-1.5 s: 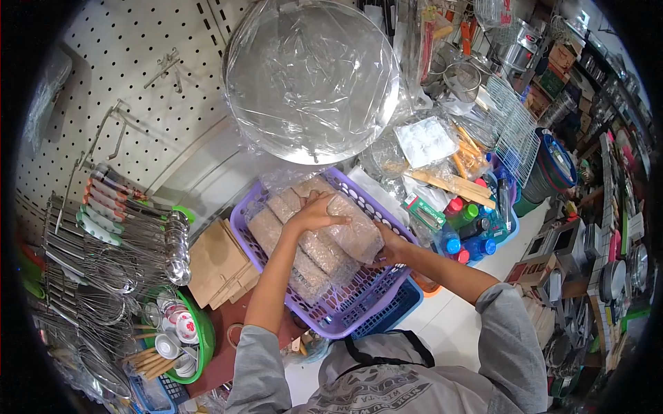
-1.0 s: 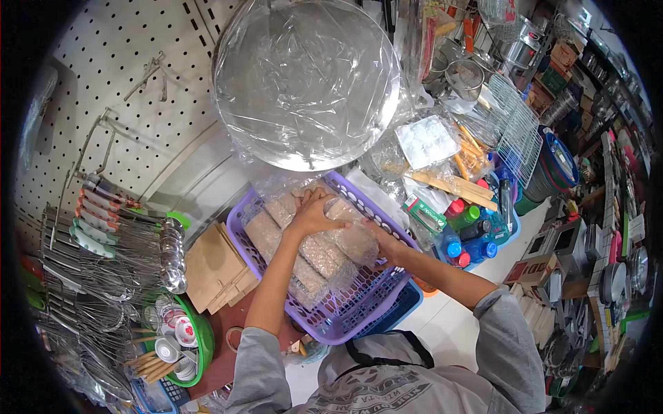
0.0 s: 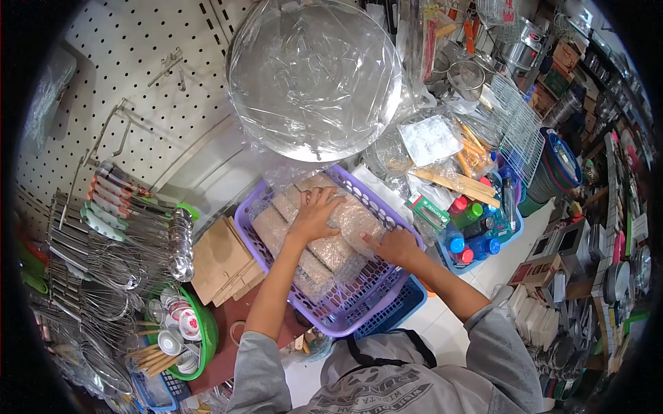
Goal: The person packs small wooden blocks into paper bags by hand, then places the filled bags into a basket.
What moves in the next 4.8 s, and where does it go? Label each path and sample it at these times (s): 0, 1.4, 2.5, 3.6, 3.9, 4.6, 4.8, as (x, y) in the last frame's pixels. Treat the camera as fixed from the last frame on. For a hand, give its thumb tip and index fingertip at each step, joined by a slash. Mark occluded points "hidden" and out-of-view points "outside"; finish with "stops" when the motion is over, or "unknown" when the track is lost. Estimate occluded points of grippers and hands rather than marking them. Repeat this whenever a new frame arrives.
left hand: (336, 233)/(344, 200) (333, 226)/(341, 201) (331, 210)/(328, 205) (327, 221)/(318, 214) (328, 223)/(318, 211) (335, 218)/(331, 213) (332, 217)/(328, 211)
right hand: (360, 242)/(390, 249) (368, 261)/(387, 249) (366, 255)/(379, 246) (369, 258)/(387, 248) (360, 238)/(361, 225) (356, 240)/(341, 230) (355, 240)/(342, 226)

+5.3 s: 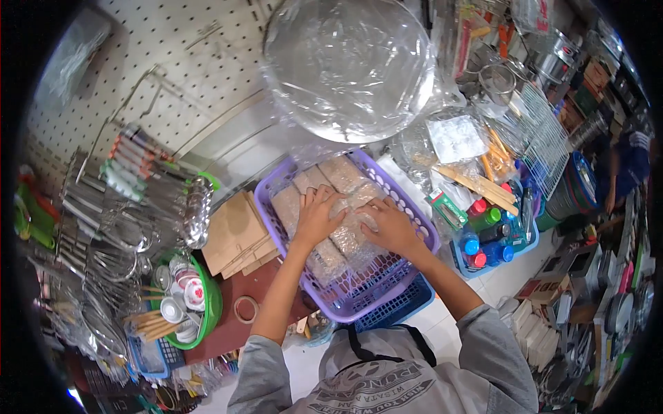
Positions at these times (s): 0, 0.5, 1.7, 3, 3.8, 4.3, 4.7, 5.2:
small brown cardboard box: hidden hidden (218, 277) (188, 330) (196, 332) (213, 338) stops
left hand: (344, 212)/(344, 198) (234, 292)/(231, 287) (215, 284)/(211, 273) (192, 323)/(189, 319) (226, 343)/(193, 321) (237, 350)/(203, 324) (231, 348)/(197, 318) (203, 350)/(202, 308)
right hand: (363, 227)/(359, 213) (268, 293)/(260, 284) (246, 259)/(239, 249) (224, 316)/(212, 307) (227, 328)/(230, 300) (234, 315)/(235, 296) (231, 333)/(227, 300) (234, 330)/(225, 296)

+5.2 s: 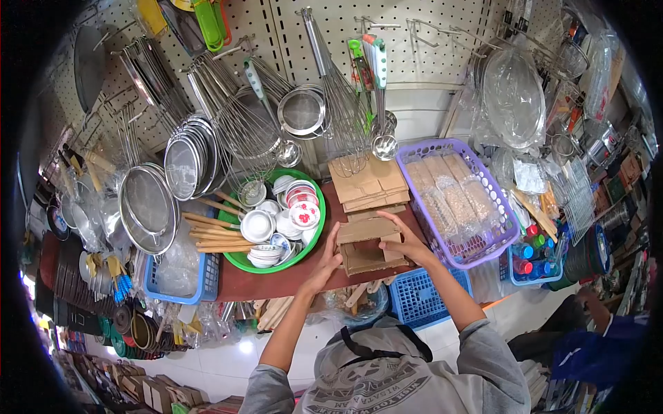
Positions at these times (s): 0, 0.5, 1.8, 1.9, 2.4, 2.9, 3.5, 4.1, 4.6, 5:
small brown cardboard box: (371, 246) (379, 245) (386, 256) (386, 256) (377, 241) (375, 237) stops
roll of clear tape: (340, 251) (340, 251) (340, 251) (340, 251) (340, 251) (340, 251) (342, 257) (330, 286) (311, 263) (286, 256)
left hand: (341, 258)/(335, 223) (356, 252)/(345, 228) (374, 282)/(368, 246) (371, 279)/(368, 245) (360, 254)/(361, 228) (359, 256)/(360, 225) (333, 276)/(333, 263) (332, 291)/(334, 282) (296, 264)/(298, 254) (292, 257)/(277, 241)
right hand: (381, 246)/(379, 214) (387, 228)/(382, 220) (397, 269)/(393, 231) (398, 267)/(396, 230) (389, 246)/(390, 219) (393, 245)/(389, 218) (373, 254)/(364, 252) (339, 288)/(342, 282) (328, 268)/(324, 273) (298, 254)/(307, 263)

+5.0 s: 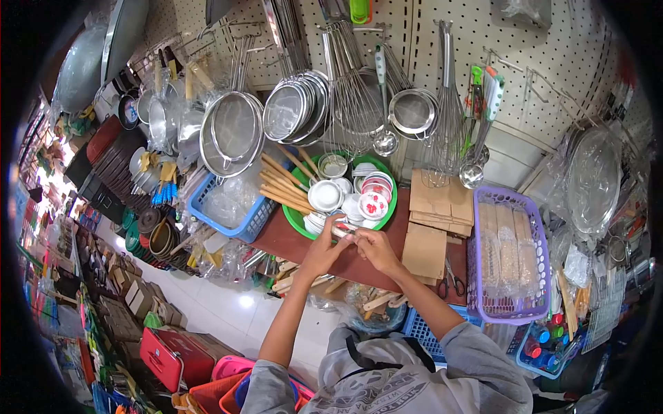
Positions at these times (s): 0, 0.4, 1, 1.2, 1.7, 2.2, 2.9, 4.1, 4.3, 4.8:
roll of clear tape: (343, 232) (328, 225) (312, 226) (312, 227) (306, 221) stops
left hand: (350, 235)/(341, 215) (312, 210)/(321, 217) (303, 220)/(318, 218) (298, 218)/(316, 215) (301, 212)/(311, 207) (294, 209)/(317, 206) (298, 215)/(304, 200) (296, 215)/(304, 200) (302, 215)/(305, 201) (303, 215)/(309, 205)
right hand: (355, 236)/(359, 248) (340, 226)/(339, 235) (322, 232)/(320, 232) (321, 234)/(322, 234) (316, 228)/(319, 235) (316, 222)/(324, 232) (315, 225)/(322, 230) (318, 232)/(312, 232) (313, 228)/(311, 233) (318, 225)/(312, 231)

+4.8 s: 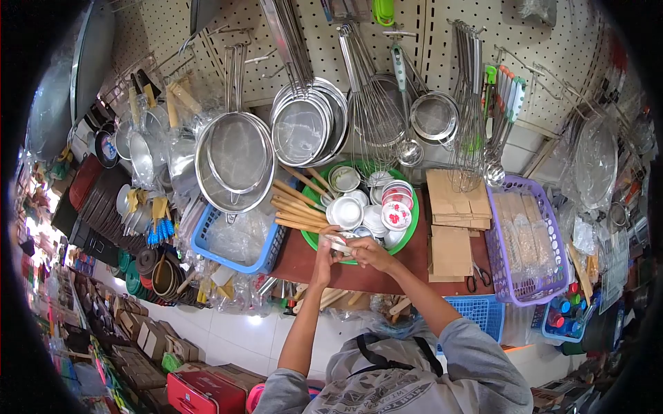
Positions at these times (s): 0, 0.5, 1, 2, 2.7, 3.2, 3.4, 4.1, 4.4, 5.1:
left hand: (332, 241)/(334, 227) (331, 241)/(337, 232) (331, 238)/(340, 229) (333, 238)/(339, 227) (323, 235)/(335, 227) (321, 233)/(333, 228) (325, 232)/(335, 230) (337, 243)/(333, 232) (332, 239)/(333, 229) (319, 234)/(333, 226)
right hand: (351, 250)/(344, 256) (352, 249)/(348, 257) (355, 250)/(358, 259) (350, 250)/(349, 255) (349, 255)/(347, 262) (342, 256)/(338, 262) (342, 256)/(344, 262) (344, 253)/(349, 260) stops

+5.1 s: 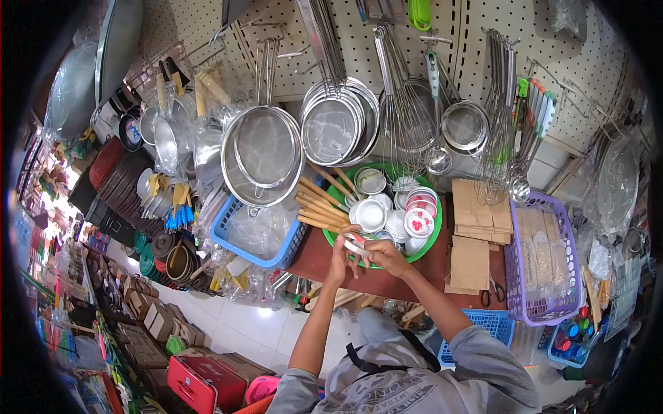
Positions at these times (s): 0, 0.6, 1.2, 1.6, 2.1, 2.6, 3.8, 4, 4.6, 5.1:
left hand: (341, 235)/(355, 227) (347, 240)/(356, 228) (357, 237)/(361, 225) (353, 238)/(356, 222) (345, 231)/(355, 222) (345, 230)/(353, 226) (349, 234)/(351, 221) (358, 237)/(355, 222) stops
right hand: (368, 257)/(371, 264) (372, 252)/(366, 258) (379, 243)/(377, 253) (375, 249)/(378, 255) stops

